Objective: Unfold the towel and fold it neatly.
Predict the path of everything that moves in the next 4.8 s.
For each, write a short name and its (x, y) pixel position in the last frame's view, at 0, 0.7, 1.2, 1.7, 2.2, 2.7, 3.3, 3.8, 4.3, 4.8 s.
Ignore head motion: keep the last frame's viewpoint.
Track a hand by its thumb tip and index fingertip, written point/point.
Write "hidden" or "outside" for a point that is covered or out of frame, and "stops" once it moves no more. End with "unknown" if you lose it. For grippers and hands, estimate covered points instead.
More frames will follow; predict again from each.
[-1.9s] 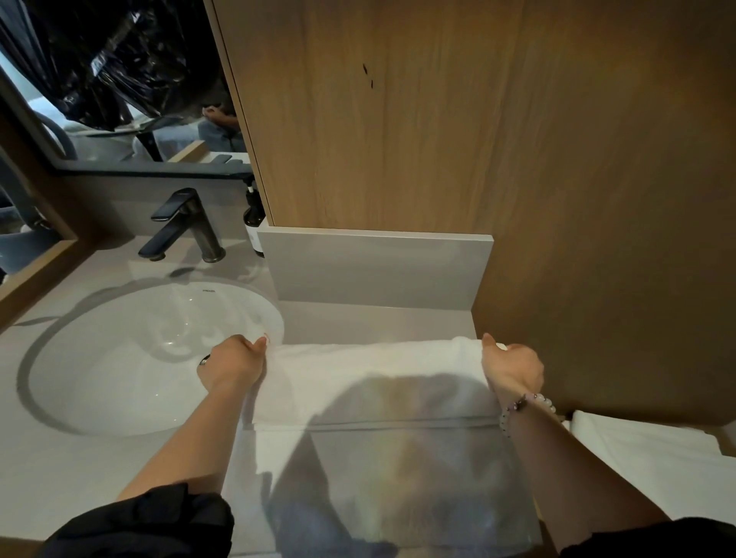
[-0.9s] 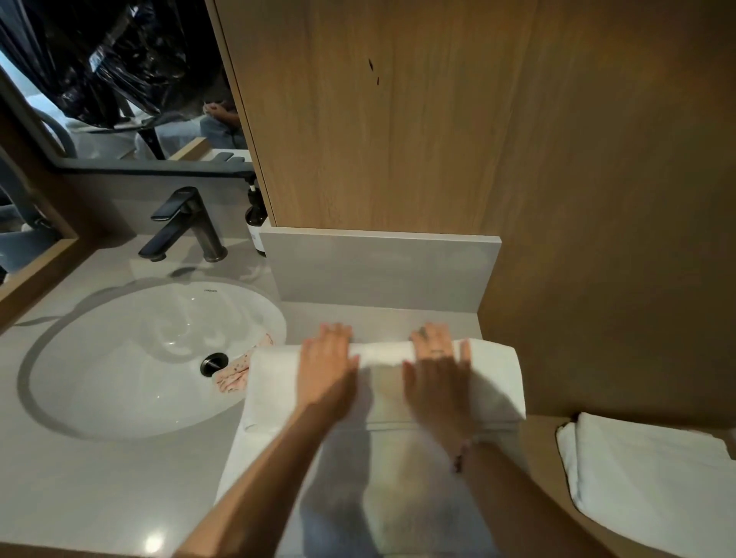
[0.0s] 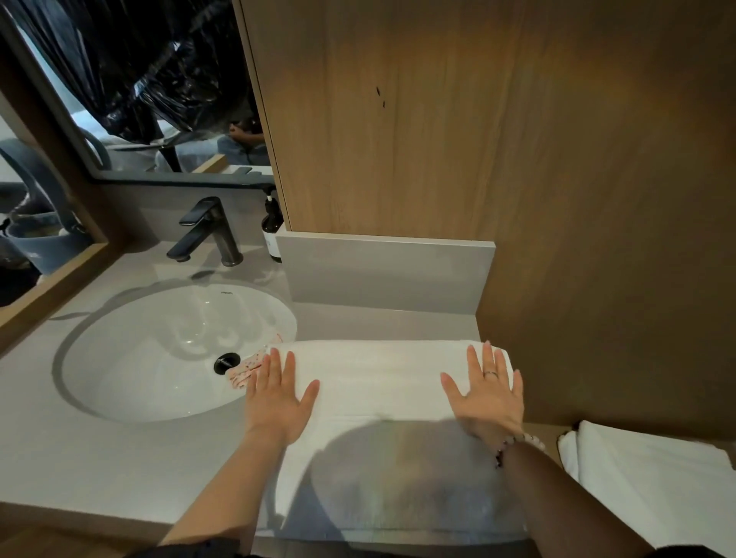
white towel: (391, 423) (388, 424) (387, 426) (383, 436) (388, 440) (387, 417) (385, 387) (386, 373) stops
left hand: (311, 377)/(286, 349) (263, 403)/(254, 411) (252, 411)/(251, 423) (251, 506)/(240, 491) (235, 506)/(232, 500) (225, 458)/(235, 439) (255, 365)/(261, 364) (266, 334)/(262, 337) (270, 340)/(268, 343) (331, 336)/(318, 314)
right hand: (445, 371)/(472, 342) (502, 392)/(509, 403) (499, 408)/(498, 418) (493, 504)/(504, 485) (512, 503)/(515, 504) (519, 475)/(509, 431) (503, 367)/(500, 366) (499, 345)/(502, 339) (495, 354)/(505, 354) (492, 354)/(512, 370)

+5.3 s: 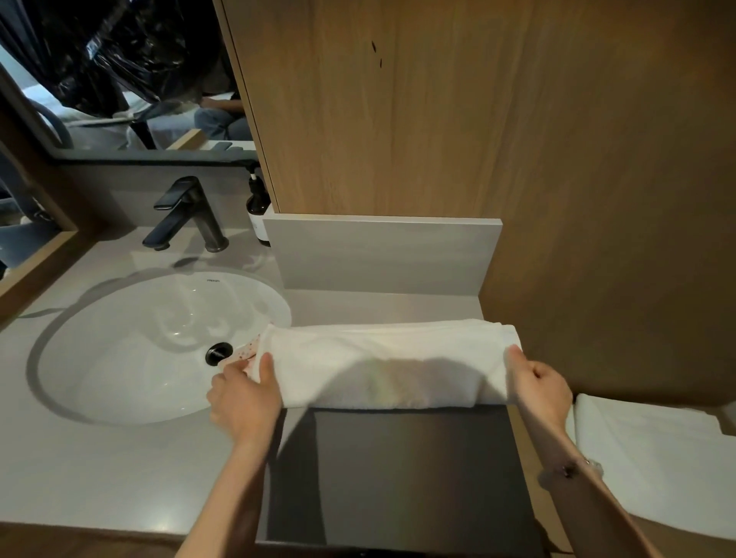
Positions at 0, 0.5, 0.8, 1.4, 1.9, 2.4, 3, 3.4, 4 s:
white towel: (389, 366) (385, 358) (386, 356) (389, 361) (388, 359) (381, 360) (376, 357) stops
left hand: (265, 357)/(244, 367) (244, 350)/(248, 374) (246, 346)/(249, 367) (246, 351)/(249, 371) (245, 344)/(244, 366) (254, 317)/(257, 335) (314, 318)/(297, 304) (358, 334)/(350, 305) (296, 324)/(267, 307)
right hand: (511, 351)/(508, 382) (517, 354)/(511, 373) (512, 356)/(512, 386) (496, 408)/(516, 420) (508, 396)/(540, 405) (485, 319)/(491, 332) (415, 331)/(418, 327) (385, 337)/(398, 336) (417, 325)/(435, 296)

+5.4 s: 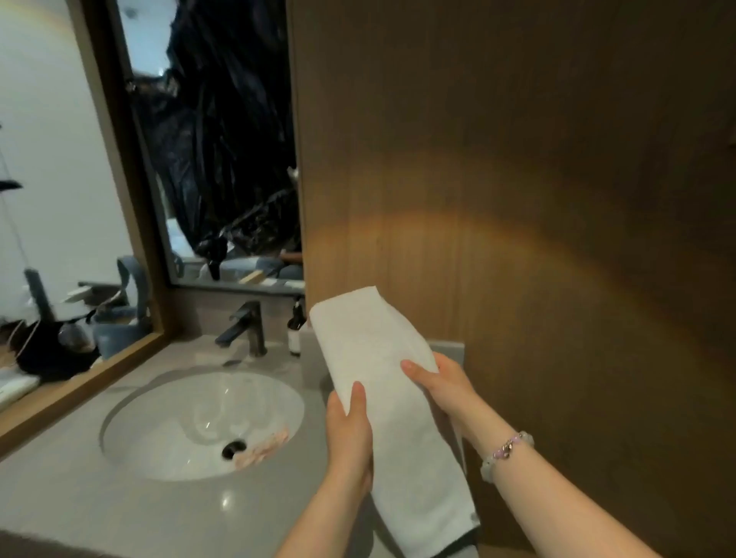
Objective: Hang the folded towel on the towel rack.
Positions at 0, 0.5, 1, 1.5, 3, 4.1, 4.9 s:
white towel: (394, 414) (540, 350) outside hidden hidden outside hidden

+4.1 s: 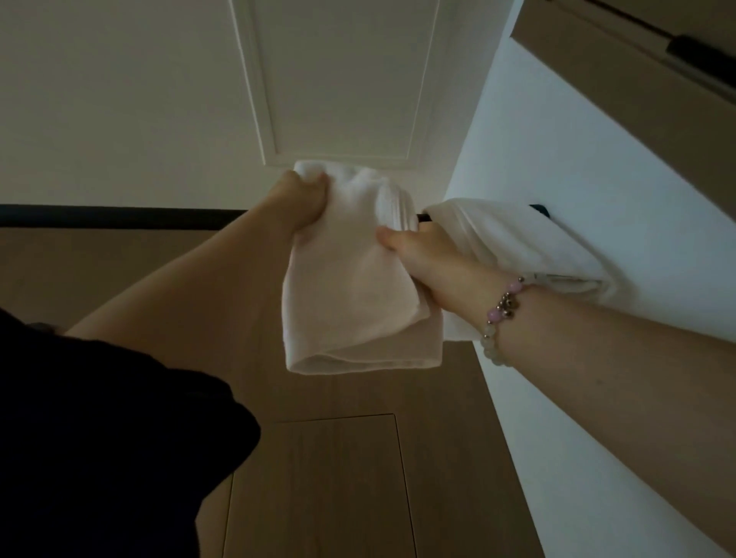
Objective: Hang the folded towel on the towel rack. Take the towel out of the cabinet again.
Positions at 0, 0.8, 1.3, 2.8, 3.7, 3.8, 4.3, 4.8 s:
white towel: (359, 267) (360, 242) (355, 253) (386, 259) (396, 254) (390, 256) hidden hidden
left hand: (324, 175)/(315, 184) (338, 236)/(319, 258) (339, 224)/(338, 249) (370, 268)/(366, 296) (358, 305)/(355, 318) (328, 333)/(330, 340) outside unknown
right hand: (372, 229)/(383, 239) (364, 216)/(376, 239) (394, 239)/(388, 256) (417, 273)/(415, 292) (415, 318)/(420, 315) (414, 344)/(422, 337) outside unknown

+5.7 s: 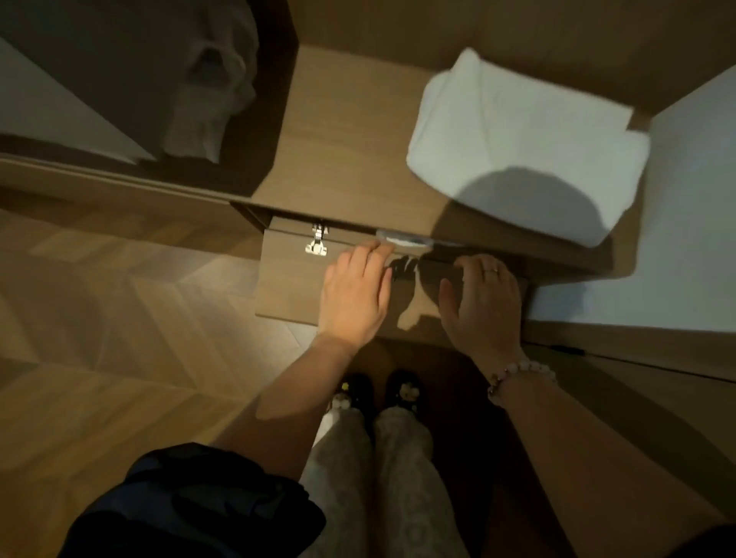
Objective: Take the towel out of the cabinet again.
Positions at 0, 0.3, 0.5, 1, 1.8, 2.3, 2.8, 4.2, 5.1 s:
white towel: (405, 240) (405, 240) (405, 240) (405, 240) (420, 256) (411, 274) (411, 289) (397, 314) hidden
left hand: (386, 271)/(386, 249) (376, 290)/(376, 274) (374, 289)/(373, 275) (381, 263)/(376, 252) (395, 250)/(394, 243) (382, 281)/(386, 274) (382, 297)/(386, 294) (390, 307)/(389, 317) unknown
right hand: (445, 279)/(454, 270) (420, 293)/(428, 281) (416, 293)/(425, 277) (422, 277)/(433, 266) (426, 275)/(435, 263) (407, 278)/(416, 259) (403, 282)/(403, 272) (410, 266)/(407, 280) unknown

